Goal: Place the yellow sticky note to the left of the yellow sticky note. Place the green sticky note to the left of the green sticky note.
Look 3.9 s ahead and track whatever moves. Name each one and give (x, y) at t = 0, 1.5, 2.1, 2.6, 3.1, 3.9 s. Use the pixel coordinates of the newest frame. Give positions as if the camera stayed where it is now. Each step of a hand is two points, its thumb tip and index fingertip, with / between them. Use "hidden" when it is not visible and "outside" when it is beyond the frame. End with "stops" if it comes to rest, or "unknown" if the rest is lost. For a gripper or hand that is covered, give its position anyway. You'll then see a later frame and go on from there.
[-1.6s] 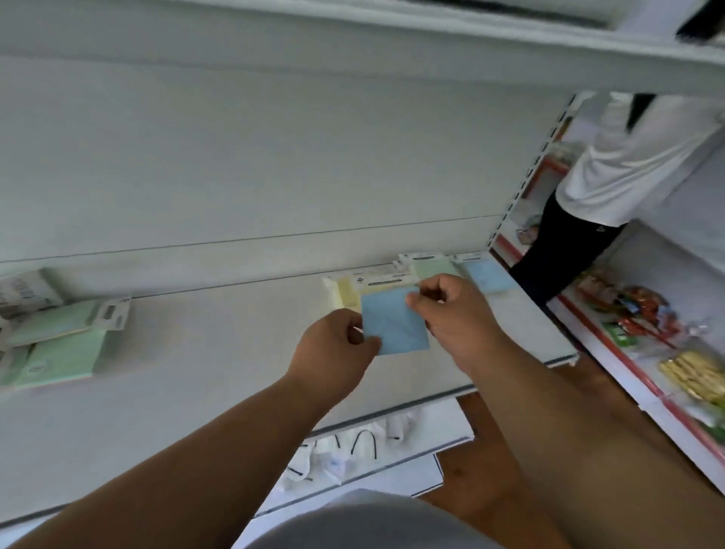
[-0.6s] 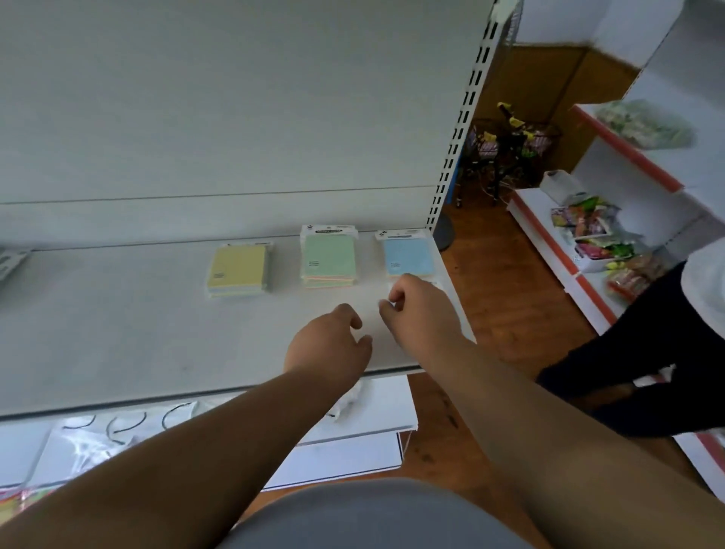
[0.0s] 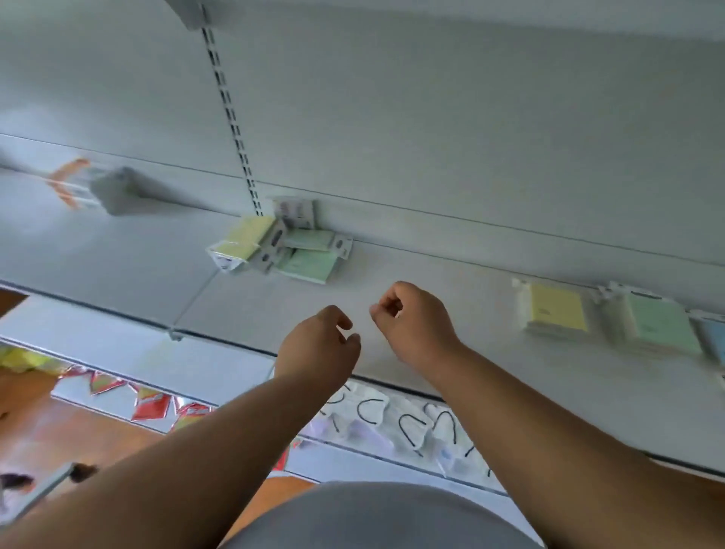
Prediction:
green sticky note pack: (308, 265) (645, 405) (659, 413) stops
green sticky note pack: (310, 240) (310, 240) (310, 240) (310, 240) (300, 239) (332, 261)
left hand: (354, 329)/(348, 321) (616, 403)/(599, 387) (624, 397)/(601, 378) (342, 327)/(339, 324) (264, 290)/(264, 287) (315, 278)/(309, 275)
right hand: (373, 306)/(384, 313) (653, 383)/(663, 395) (644, 371)/(663, 382) (378, 294)/(389, 303) (308, 259)/(316, 242) (365, 272)/(375, 281)

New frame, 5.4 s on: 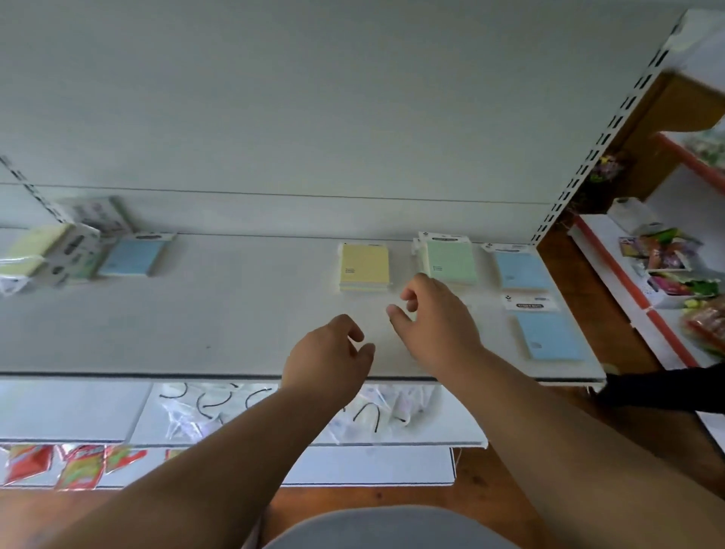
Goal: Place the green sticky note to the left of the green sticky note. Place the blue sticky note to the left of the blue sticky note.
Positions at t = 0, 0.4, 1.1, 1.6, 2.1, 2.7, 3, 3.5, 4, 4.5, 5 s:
blue sticky note pack: (133, 257) (133, 257) (141, 257) (225, 290) (489, 343) (540, 331) hidden hidden hidden hidden (544, 330)
yellow sticky note pack: (34, 247) (34, 247) (34, 247) (34, 247) (34, 247) (34, 247) (34, 247) (34, 247) (38, 249) (43, 264) (252, 312)
left hand: (370, 338)/(359, 334) (158, 310)/(153, 307) (85, 280)/(97, 267) (181, 306)/(181, 310) (451, 355)/(446, 356) (531, 339)/(513, 327) (483, 332)/(472, 333) (147, 338)/(146, 347) (1, 315)/(8, 305) outside/(5, 275) (221, 320)/(218, 324)
right hand: (390, 305)/(407, 299) (171, 297)/(187, 292) (121, 251)/(116, 266) (217, 275)/(228, 277) (507, 325)/(520, 328) (554, 313)/(571, 316) (500, 286)/(513, 288) (170, 293)/(185, 301) (20, 260)/(39, 231) (59, 260)/(30, 243) (263, 290)/(267, 312)

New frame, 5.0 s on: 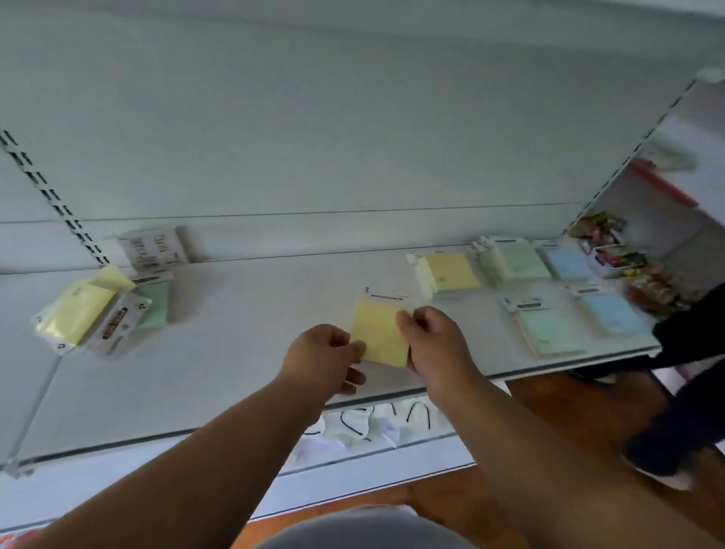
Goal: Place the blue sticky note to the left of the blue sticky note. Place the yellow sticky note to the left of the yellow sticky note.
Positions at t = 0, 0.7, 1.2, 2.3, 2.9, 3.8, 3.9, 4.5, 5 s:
yellow sticky note pack: (382, 332) (474, 341) (474, 341) (474, 341) hidden hidden hidden hidden hidden
yellow sticky note pack: (79, 312) (79, 312) (79, 312) (200, 334) (473, 344) (483, 339) stops
yellow sticky note pack: (112, 280) (112, 280) (112, 280) (112, 280) (112, 280) (112, 280) (112, 280) (110, 295) (122, 315)
left hand: (358, 344)/(352, 348) (454, 340)/(441, 345) (236, 340)/(223, 337) (170, 330)/(169, 315) (460, 350)/(448, 359) (333, 370)/(323, 374) (259, 381)/(253, 384) (50, 377)/(58, 369) (74, 341)/(86, 339)
right hand: (397, 309)/(401, 329) (465, 310)/(476, 312) (252, 319)/(267, 324) (203, 306)/(198, 300) (485, 319)/(494, 327) (345, 334)/(360, 336) (276, 346)/(292, 345) (91, 326)/(116, 285) (98, 331)/(115, 321)

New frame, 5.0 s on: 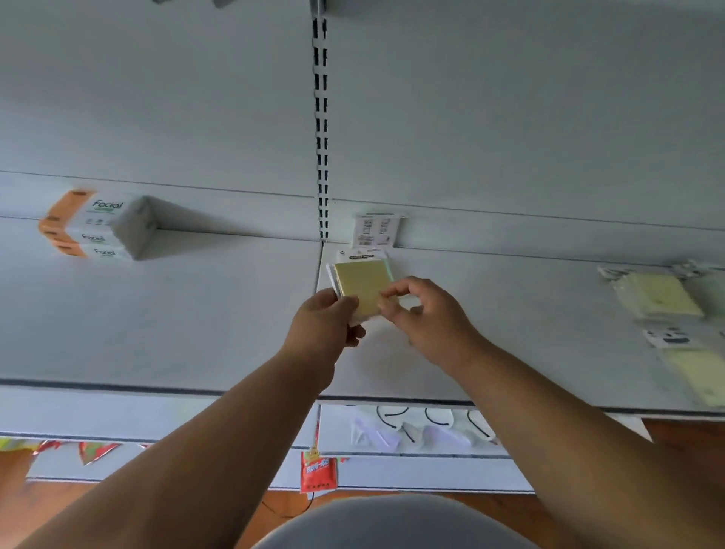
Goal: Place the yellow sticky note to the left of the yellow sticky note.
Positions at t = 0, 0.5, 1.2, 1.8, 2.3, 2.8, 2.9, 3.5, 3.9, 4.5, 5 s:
yellow sticky note pack: (364, 288) (570, 335) (702, 372) stops
green sticky note pack: (376, 231) (376, 231) (376, 231) (376, 231) (372, 225) (387, 268) (399, 275) (536, 308) (713, 375) outside outside
left hand: (350, 305)/(362, 305) (551, 352)/(551, 352) (716, 381)/(679, 366) (551, 342)/(534, 341) (365, 289)/(360, 283) (346, 254)/(354, 264) (362, 262)/(363, 267) (517, 331)/(522, 331) (715, 401)/(717, 408) outside outside
right hand: (377, 300)/(382, 293) (601, 328)/(609, 334) outside (574, 323)/(580, 324) (386, 239)/(383, 211) (415, 267)/(404, 250) (427, 278)/(415, 254) (588, 308)/(579, 301) outside outside outside

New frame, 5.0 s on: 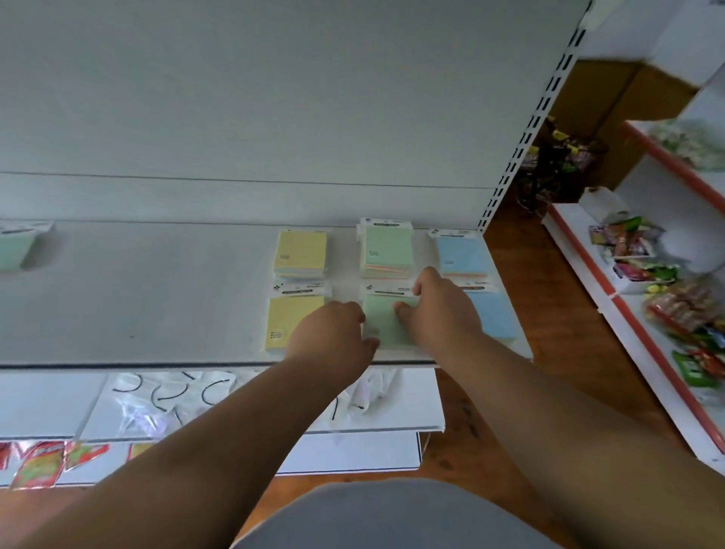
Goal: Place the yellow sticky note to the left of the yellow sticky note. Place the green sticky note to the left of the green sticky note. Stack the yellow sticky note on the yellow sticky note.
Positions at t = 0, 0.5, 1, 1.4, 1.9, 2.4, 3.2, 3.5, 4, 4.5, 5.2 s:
green sticky note pack: (386, 319) (402, 320) (402, 320) (402, 320) (402, 320) hidden hidden hidden hidden hidden hidden
green sticky note pack: (14, 249) (14, 249) (14, 249) (26, 261) (202, 288) (393, 313) (402, 312) stops
stack of yellow sticky note packs: (301, 251) (301, 251) (301, 251) (301, 251) (301, 251) (301, 251) (301, 251) (298, 250) (231, 245) (170, 267) (149, 276)
left hand: (376, 333)/(363, 311) (170, 310)/(176, 295) outside outside (152, 302)/(143, 282) (366, 326)/(360, 311) (261, 297)/(261, 285) (253, 260)/(255, 248) (211, 226)/(218, 237) (138, 285)/(151, 240) (111, 293)/(122, 275)
right hand: (397, 298)/(417, 289) (192, 268)/(206, 270) outside (13, 253)/(14, 261) (205, 268)/(222, 267) (407, 296)/(421, 301) (303, 266)/(313, 264) (295, 250)/(315, 254) (217, 253)/(235, 253) (166, 284)/(177, 248) (158, 287)/(174, 245)

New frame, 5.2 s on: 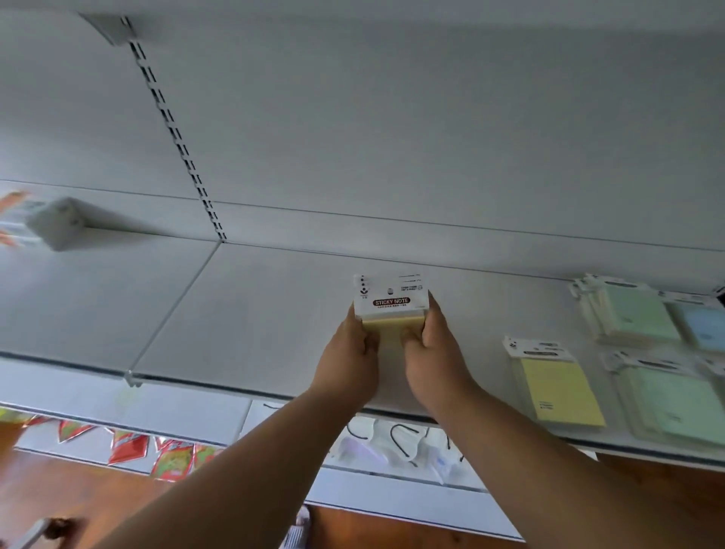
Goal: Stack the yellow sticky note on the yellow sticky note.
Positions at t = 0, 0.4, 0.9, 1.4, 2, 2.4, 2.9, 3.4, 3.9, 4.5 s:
yellow sticky note pack: (560, 391) (560, 391) (560, 391) (560, 391) (560, 391) (560, 391) (560, 391) (560, 391) (534, 379) (516, 371)
stack of yellow sticky note packs: (392, 318) (300, 293) (281, 271) (278, 273) (286, 269) (281, 269) stops
left hand: (367, 334)/(372, 316) (274, 296)/(278, 289) (257, 261)/(255, 277) (264, 297)/(251, 277) (266, 291)/(256, 282) (266, 293)/(254, 285) (258, 286)/(243, 286) (290, 332)/(281, 332) (467, 391)/(459, 384) (498, 375)/(489, 360)
right hand: (406, 332)/(418, 290) (318, 289)/(313, 280) (297, 256)/(305, 276) (272, 303)/(296, 294) (282, 295)/(299, 290) (281, 299)/(293, 293) (288, 297)/(308, 298) (333, 304)/(344, 306) (523, 361)/(533, 355) (536, 346)/(552, 348)

